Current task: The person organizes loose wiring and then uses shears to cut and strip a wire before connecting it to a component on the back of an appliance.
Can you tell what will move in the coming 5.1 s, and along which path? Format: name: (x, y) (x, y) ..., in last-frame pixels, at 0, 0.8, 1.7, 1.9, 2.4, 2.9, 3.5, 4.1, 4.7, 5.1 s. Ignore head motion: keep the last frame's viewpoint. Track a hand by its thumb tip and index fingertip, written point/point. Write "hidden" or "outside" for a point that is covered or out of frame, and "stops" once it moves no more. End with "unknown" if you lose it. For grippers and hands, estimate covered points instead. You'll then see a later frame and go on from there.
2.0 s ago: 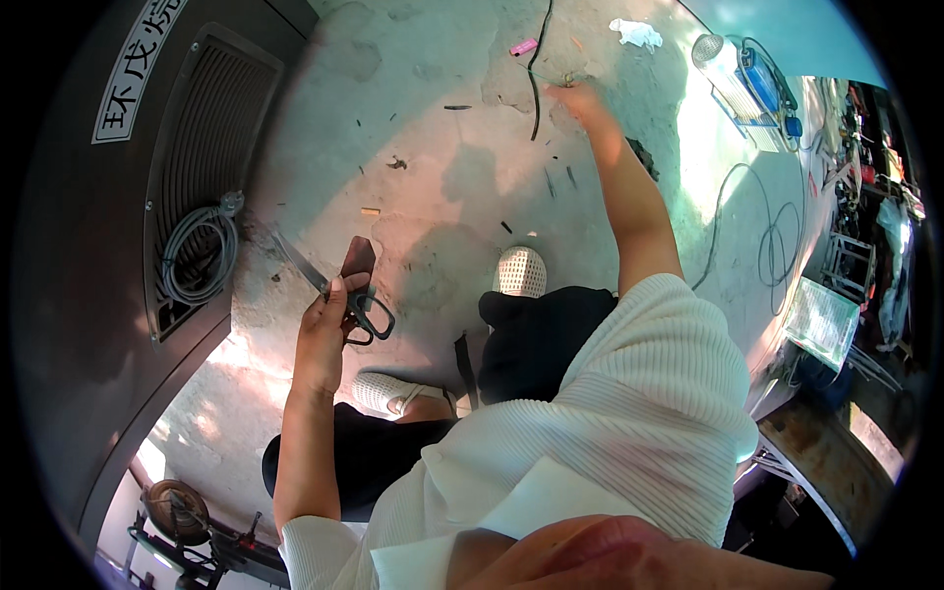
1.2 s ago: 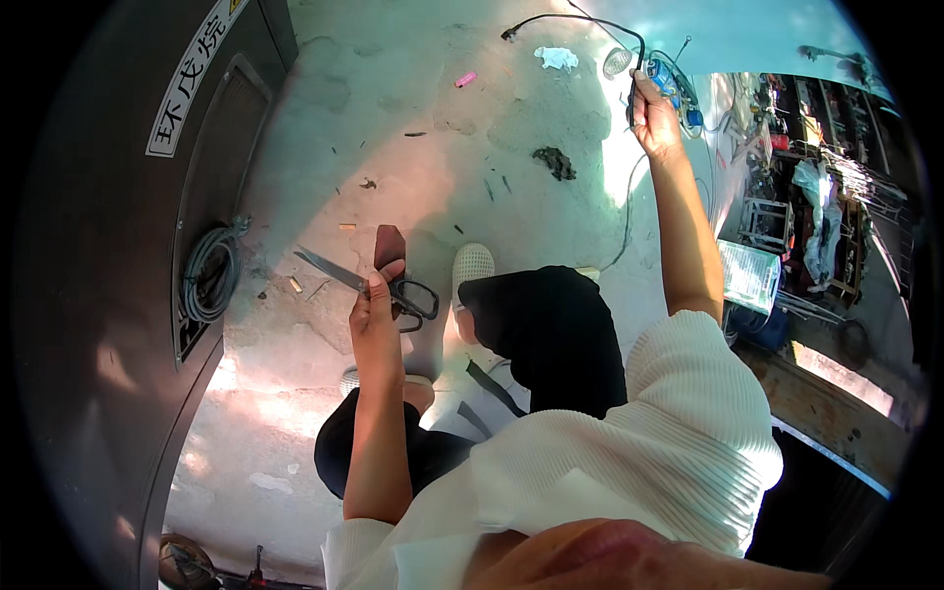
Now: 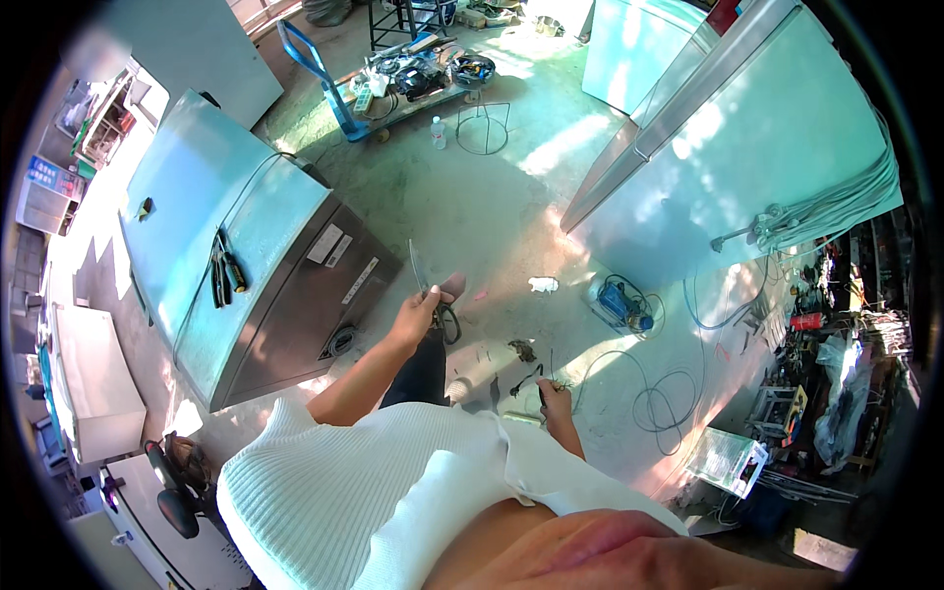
black-handled scissors: (432, 299) (364, 120) (366, 90) (364, 77) (404, 42) (512, 4) (492, 7) (493, 16) (463, 49) (419, 61)
black power cord piece: (534, 373) (462, 115) (399, 97) (407, 101) (407, 101) (407, 101) (407, 101) hidden hidden hidden
small flat metal plate: (453, 286) (375, 104) (365, 87) (364, 71) (408, 34) outside (489, 1) (483, 12) (455, 39) (423, 48)
thin green wire scrap: (553, 372) (482, 79) (409, 57) (422, 45) (538, 58) (610, 65) (552, 6) outside hidden hidden
left hand: (436, 286)/(449, 301) (363, 109)/(379, 115) (360, 89)/(373, 89) (357, 74)/(370, 74) (400, 39)/(413, 37) (507, 2)/(516, 1) (486, 4)/(494, 3) (488, 14)/(492, 13) (456, 46)/(463, 45) (410, 60)/(417, 56)
right hand: (540, 379)/(541, 387) (464, 87)/(466, 93) (402, 65)/(398, 70) (419, 36)/(410, 40) (531, 62)/(531, 63) (607, 69)/(604, 70) (554, 10)/(551, 12) outside (466, 34)/(470, 38) (422, 47)/(430, 47)

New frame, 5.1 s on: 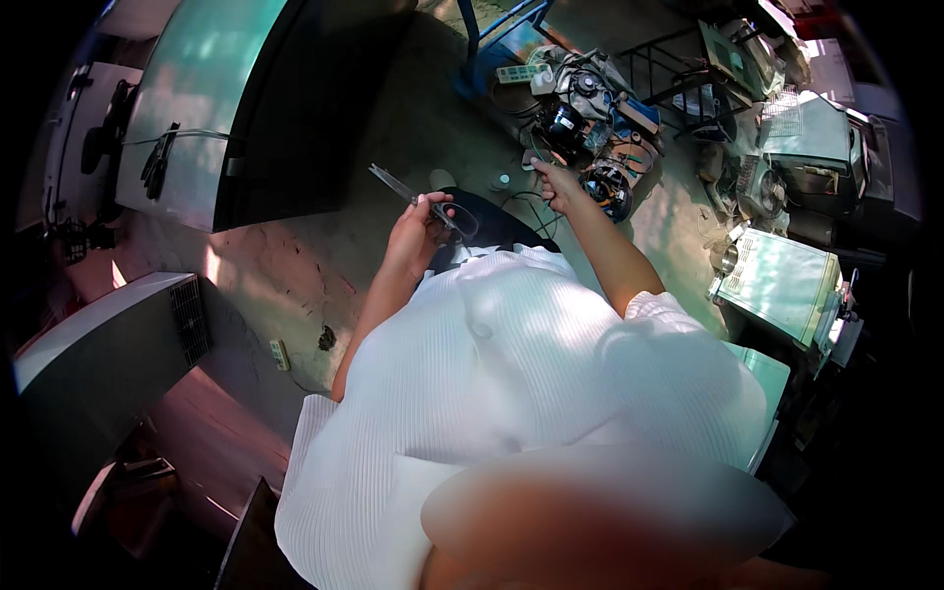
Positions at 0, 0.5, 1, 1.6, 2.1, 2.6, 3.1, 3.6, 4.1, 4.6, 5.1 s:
black-handled scissors: (425, 206) (351, 43) outside outside outside outside outside outside outside outside outside
small flat metal plate: (533, 158) hidden hidden hidden hidden outside outside outside outside outside hidden
left hand: (419, 194)/(440, 195) (350, 38)/(368, 37) outside outside outside outside outside outside outside outside outside
right hand: (533, 157)/(541, 166) (553, 69)/(552, 77) outside outside outside outside outside outside outside outside outside

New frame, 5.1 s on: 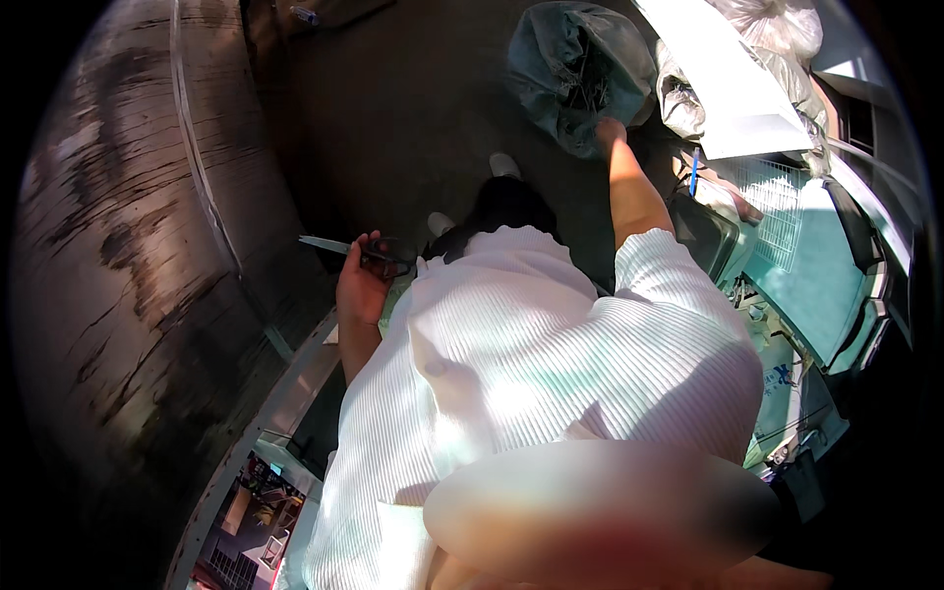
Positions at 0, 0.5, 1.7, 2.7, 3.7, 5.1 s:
black-handled scissors: (363, 252) (344, 334) (330, 426) (311, 452) (411, 494) (422, 514)
left hand: (353, 241)/(364, 234) (347, 335)/(346, 321) (340, 450)/(343, 451) (366, 469)/(374, 476) (388, 459)/(395, 458) (413, 534)/(415, 535)
right hand: (600, 137)/(601, 136) (478, 154)/(481, 143) (336, 428)/(339, 420) (314, 449)/(310, 449) (410, 493)/(405, 489) (424, 516)/(422, 512)

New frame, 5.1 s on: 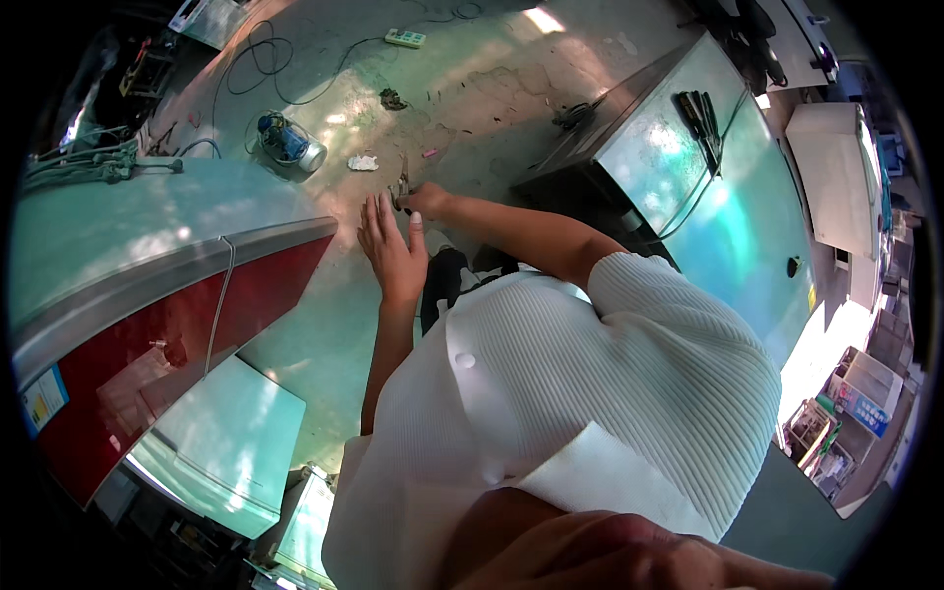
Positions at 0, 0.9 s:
black-handled scissors: (403, 193) (687, 150)
left hand: (418, 219)/(394, 196) (462, 35)/(464, 43)
right hand: (397, 200)/(414, 206) (677, 133)/(668, 143)

